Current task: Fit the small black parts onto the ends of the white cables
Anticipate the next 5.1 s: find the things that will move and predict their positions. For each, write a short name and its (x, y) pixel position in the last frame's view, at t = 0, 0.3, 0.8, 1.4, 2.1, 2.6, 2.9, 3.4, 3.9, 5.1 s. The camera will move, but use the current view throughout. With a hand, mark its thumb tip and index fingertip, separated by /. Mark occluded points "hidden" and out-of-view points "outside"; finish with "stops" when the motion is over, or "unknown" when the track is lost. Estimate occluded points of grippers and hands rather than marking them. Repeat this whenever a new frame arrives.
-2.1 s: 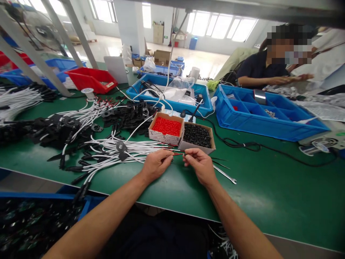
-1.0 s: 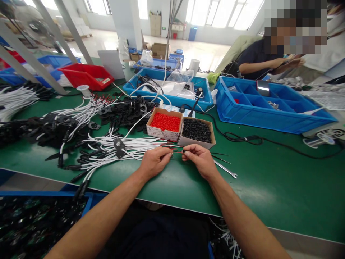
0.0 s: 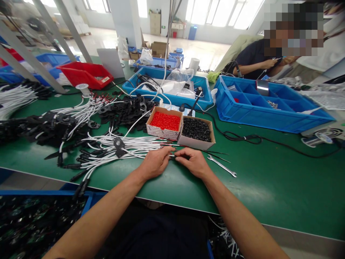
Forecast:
small red cap: hidden hidden hidden hidden (166, 117) (181, 147) (181, 148) (179, 152) (172, 155) (172, 158)
left hand: (169, 157)/(175, 150) (170, 157)/(173, 156) (167, 158)/(172, 154) (170, 159)/(174, 155) (168, 152)/(171, 151) (169, 151)/(170, 151) (170, 151)/(170, 153) (169, 154)/(171, 155) (169, 157)/(170, 157) (169, 158)/(169, 160)
right hand: (177, 158)/(175, 156) (177, 157)/(176, 154) (170, 159)/(172, 159) (167, 126)/(166, 124) (170, 120)/(167, 118) (183, 150)/(183, 147) (183, 151)/(184, 147) (180, 155)/(180, 152) (173, 156)/(174, 156) (176, 159)/(174, 160)

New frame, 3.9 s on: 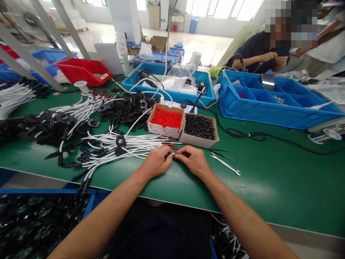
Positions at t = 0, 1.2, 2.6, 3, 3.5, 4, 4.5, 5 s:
white cable with red and black leads: (133, 151) (134, 151) (131, 149) (117, 135) (93, 116) (57, 103) (70, 112) hidden
flat black plastic bracket: (121, 145) (122, 144) (121, 145) (107, 143) hidden hidden hidden hidden
white cable with red and black leads: (134, 124) (134, 124) (134, 124) (134, 124) (134, 124) (134, 124) (116, 110) hidden
left hand: (171, 156)/(173, 156) (171, 157)/(172, 159) (164, 154)/(166, 148) (131, 133)/(136, 132) (97, 114)/(104, 112) (93, 95)/(88, 94) (125, 110)/(126, 108) (42, 121)/(53, 109)
right hand: (175, 155)/(176, 155) (179, 158)/(177, 159) (183, 150)/(182, 150) (185, 147)/(190, 137) (150, 162)/(148, 144) (151, 162)/(148, 145) (156, 159)/(154, 145) (135, 109)/(135, 110)

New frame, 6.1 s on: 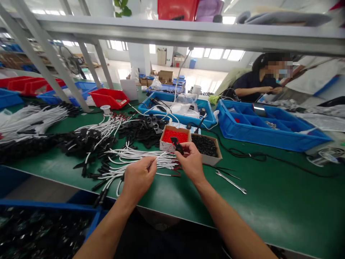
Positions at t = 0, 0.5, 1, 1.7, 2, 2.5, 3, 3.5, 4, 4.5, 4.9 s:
white cable with red and black leads: (132, 170) (149, 170) (154, 186) (157, 156) (166, 163) (160, 159) (144, 162) (150, 163) stops
flat black plastic bracket: (178, 146) (184, 154) (179, 169) (140, 160) (142, 166) (142, 158) (131, 159) (133, 160) stops
small black cap: hidden hidden hidden hidden hidden hidden hidden hidden (182, 161) (180, 165) (177, 170)
left hand: (155, 162)/(158, 160) (163, 166)/(167, 164) (168, 163)/(163, 153) (143, 160)/(145, 154) (176, 173)/(182, 160) (179, 166)/(181, 167) (176, 165)/(178, 165) (177, 164)/(180, 163) (174, 165)/(176, 165) (176, 166)/(179, 166) (174, 170)/(178, 164)
right hand: (177, 152)/(179, 147) (185, 160)/(185, 153) (177, 170)/(174, 165) (191, 160)/(189, 158) (179, 170)/(180, 172) (191, 157)/(191, 158) (196, 150)/(197, 149) (200, 147)/(196, 146) (182, 165)/(182, 162) (181, 167)/(181, 164) (179, 170)/(178, 167)

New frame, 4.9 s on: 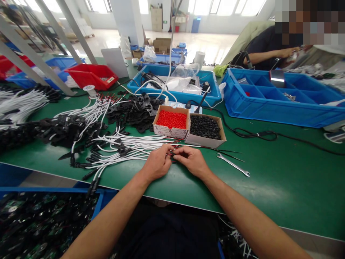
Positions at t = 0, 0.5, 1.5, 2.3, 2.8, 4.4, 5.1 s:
white cable with red and black leads: (135, 153) (138, 152) (140, 153) (137, 151) (139, 151) (142, 154) (159, 143)
flat black plastic bracket: (122, 150) (128, 149) (128, 150) (124, 148) (128, 149) (131, 150) (131, 150)
small red cap: hidden hidden hidden (177, 119) (184, 147) (178, 156) (178, 155)
left hand: (168, 156)/(173, 150) (169, 153)/(172, 154) (172, 155)/(177, 152) (169, 152)/(173, 151) (170, 153)/(174, 152) (174, 158)/(175, 160) unknown
right hand: (174, 156)/(173, 153) (178, 155)/(176, 152) (173, 124)/(172, 122) (180, 122)/(177, 121) (184, 150)/(186, 147) (180, 158)/(178, 158) (175, 162)/(174, 158)

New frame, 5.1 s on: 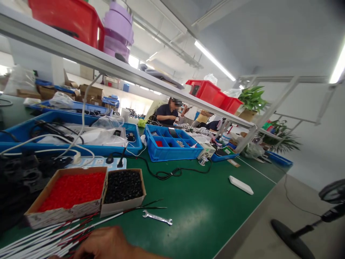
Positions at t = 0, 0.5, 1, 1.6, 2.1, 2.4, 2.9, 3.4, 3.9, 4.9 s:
white cable with red and black leads: (35, 252) outside outside outside outside outside outside outside hidden hidden
small red cap: outside (74, 258) outside outside outside outside hidden hidden hidden hidden
right hand: outside outside outside outside outside outside (88, 239)/(90, 240) (101, 223)/(105, 209) (87, 234)/(91, 223) (83, 241)/(81, 239)

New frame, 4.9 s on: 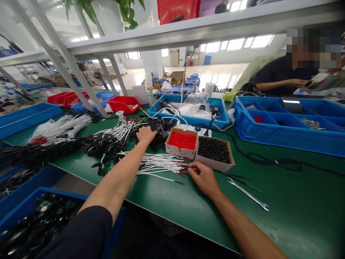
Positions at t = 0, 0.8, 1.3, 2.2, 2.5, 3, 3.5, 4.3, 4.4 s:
white cable with red and black leads: (147, 173) (147, 173) (143, 174) (148, 176) (149, 176) (151, 179) (149, 158) (146, 167) (145, 167)
flat black plastic bracket: hidden (175, 148) (194, 165) (190, 164) (185, 170) (180, 173) (153, 159) (138, 168) (138, 167)
left hand: (157, 131)/(150, 131) (172, 151)/(167, 151) (172, 184)/(171, 179) (175, 171)/(174, 172) (177, 172)/(177, 170) (177, 174)/(180, 163) (150, 157)/(152, 153) (182, 173)/(185, 170) (181, 173)/(185, 171)
right hand: (189, 169)/(188, 168) (187, 172)/(191, 171) (195, 167)/(197, 161) (192, 167)/(190, 160) (184, 176)/(185, 165) (180, 182)/(180, 170) (192, 167)/(189, 164) (205, 155)/(212, 155) (206, 155)/(211, 155)

